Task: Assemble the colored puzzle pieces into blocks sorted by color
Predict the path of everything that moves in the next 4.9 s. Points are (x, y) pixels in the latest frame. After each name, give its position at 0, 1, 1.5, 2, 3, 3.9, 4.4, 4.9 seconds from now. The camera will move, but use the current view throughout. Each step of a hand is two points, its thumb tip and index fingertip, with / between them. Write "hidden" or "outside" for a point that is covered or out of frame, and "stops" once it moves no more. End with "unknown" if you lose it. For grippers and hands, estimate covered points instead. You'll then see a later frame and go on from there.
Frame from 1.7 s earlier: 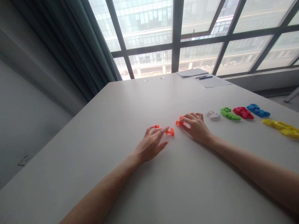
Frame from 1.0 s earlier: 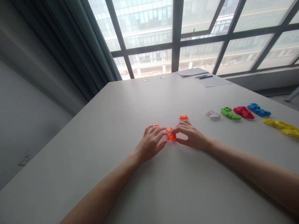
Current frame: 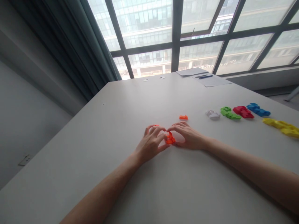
orange notched puzzle piece: (170, 141) (166, 139) (165, 137) (166, 141) (166, 139) (167, 140) (168, 140) (169, 136)
left hand: (169, 144)/(167, 140) (163, 139)/(162, 139) (163, 141)/(163, 141) (163, 139)/(166, 139) (165, 141)/(165, 135) (166, 145)/(165, 136) (164, 145)/(166, 137) (167, 141)/(166, 133)
right hand: (173, 143)/(168, 134) (175, 131)/(172, 132) (175, 135)/(172, 136) (175, 135)/(172, 136) (174, 137)/(169, 134) (172, 141)/(170, 135) (173, 141)/(171, 135) (173, 136)/(172, 131)

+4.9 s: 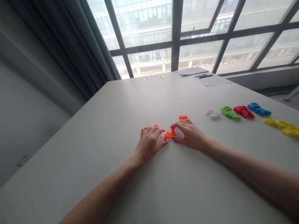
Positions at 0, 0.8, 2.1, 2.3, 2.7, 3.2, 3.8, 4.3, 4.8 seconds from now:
orange puzzle piece: (156, 126) (155, 130) (166, 137) (167, 137) (162, 128) (164, 128) (167, 129) (168, 131) (169, 132)
left hand: (167, 141)/(165, 133) (157, 133)/(156, 128) (169, 142)/(167, 138) (168, 140)/(170, 135) (161, 131)/(159, 129) (163, 130)/(162, 129) (162, 131)/(166, 126) (163, 131)/(167, 125) (169, 142)/(168, 125)
right hand: (173, 136)/(172, 131) (179, 124)/(177, 120) (172, 138)/(174, 137) (171, 135)/(174, 135) (174, 132)/(172, 126) (177, 128)/(174, 122) (173, 136)/(170, 126) (174, 136)/(170, 127) (179, 129)/(174, 121)

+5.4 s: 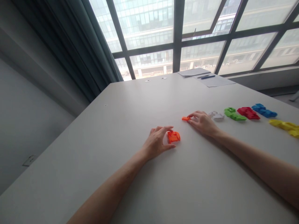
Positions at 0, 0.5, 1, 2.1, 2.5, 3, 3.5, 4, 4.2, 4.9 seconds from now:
orange puzzle piece: (176, 136) (176, 136) (175, 135) (175, 136) (175, 136) (175, 136) (175, 136) (175, 136) (174, 137) (198, 142)
orange puzzle piece: (185, 119) (175, 130) (173, 131) hidden hidden hidden hidden hidden hidden hidden
left hand: (174, 146)/(173, 129) (173, 145)/(171, 127) (174, 146)/(171, 128) (174, 143)/(170, 127) (160, 129)/(161, 124) (151, 135)/(153, 129) stops
right hand: (189, 119)/(188, 118) (179, 129)/(177, 129) (177, 140)/(174, 128) (182, 127)/(178, 120) (188, 119)/(185, 117) (188, 121)/(184, 120) (188, 122)/(183, 122) (177, 142)/(170, 131) (175, 143)/(167, 132) (200, 148)/(186, 135)

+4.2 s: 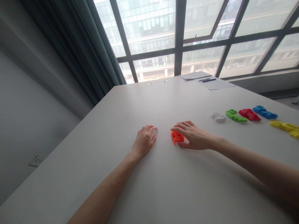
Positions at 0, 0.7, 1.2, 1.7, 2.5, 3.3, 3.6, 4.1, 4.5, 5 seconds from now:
orange puzzle piece: (178, 137) (202, 142) (256, 135) (266, 131) (270, 131) stops
right hand: (179, 143)/(171, 132) (203, 148)/(190, 135) (258, 139)/(244, 126) (267, 133)/(251, 122) (173, 137)/(165, 132) (173, 137)/(166, 134) stops

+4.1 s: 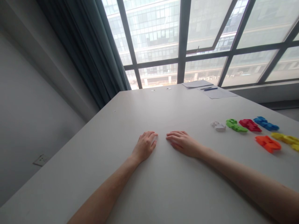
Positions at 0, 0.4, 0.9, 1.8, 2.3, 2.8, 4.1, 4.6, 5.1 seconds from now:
orange puzzle piece: (268, 144) (268, 144) (268, 144) (268, 144) (250, 144) (201, 148) (198, 156) (195, 155) (193, 155)
white puzzle pieces: (218, 126) (218, 126) (218, 126) (218, 126) (214, 128) (176, 145) (169, 169) stops
green puzzle pieces: (235, 126) (235, 126) (235, 126) (235, 126) (231, 133) (186, 146) (184, 151) (183, 152) (182, 153)
red puzzle pieces: (250, 125) (250, 125) (250, 125) (250, 125) (220, 122) (170, 132) (169, 151) (168, 161) (167, 157)
blue puzzle pieces: (266, 124) (266, 124) (266, 124) (266, 124) (225, 118) (174, 127) (154, 137) (153, 140) (163, 143)
yellow puzzle pieces: (286, 140) (286, 140) (286, 140) (290, 140) (233, 127) (182, 135) (164, 144) (162, 152) (172, 147)
left hand: (155, 141)/(158, 136) (155, 141)/(158, 136) (155, 141)/(158, 136) (155, 140)/(158, 135) (155, 140)/(159, 135) (150, 134)/(152, 126) (148, 138)/(151, 143) (149, 135)/(151, 127) (168, 154)/(172, 142)
right hand: (172, 143)/(166, 140) (172, 144)/(166, 140) (173, 144)/(166, 141) (285, 118)/(274, 118) (225, 112)/(219, 116) (172, 122)/(168, 124) (165, 140)/(159, 136) (169, 153)/(161, 144) (189, 160)/(183, 146)

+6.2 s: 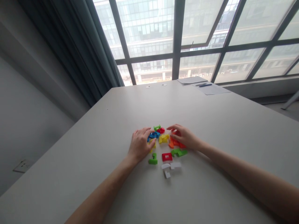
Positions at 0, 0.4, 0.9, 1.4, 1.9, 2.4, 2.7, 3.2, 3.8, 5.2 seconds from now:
green puzzle pieces: (178, 152) (178, 152) (178, 152) (178, 152) (178, 152) (178, 152) (178, 152) (178, 152) (177, 152) (166, 152)
red puzzle pieces: (167, 157) (167, 157) (167, 157) (167, 157) (167, 157) (167, 157) (167, 157) (167, 157) (167, 158) (161, 141)
yellow puzzle pieces: (161, 140) (159, 140) (157, 141) (153, 145) (149, 150) (145, 155) (145, 155) (145, 155) (141, 143) (143, 148)
left hand: (155, 139)/(156, 133) (160, 141)/(164, 134) (161, 141)/(162, 137) (163, 145)/(168, 143) (157, 142)/(162, 140) (153, 136)/(148, 128) (155, 143)/(152, 128) (152, 140)/(153, 135) (167, 168)/(167, 151) (142, 148)/(141, 140)
right hand: (171, 135)/(166, 131) (166, 137)/(165, 135) (172, 127)/(173, 130) (177, 135)/(175, 131) (170, 144)/(165, 141) (164, 143)/(157, 135) (164, 142)/(156, 138) (175, 149)/(170, 148) (182, 153)/(176, 149) (177, 153)/(168, 150)

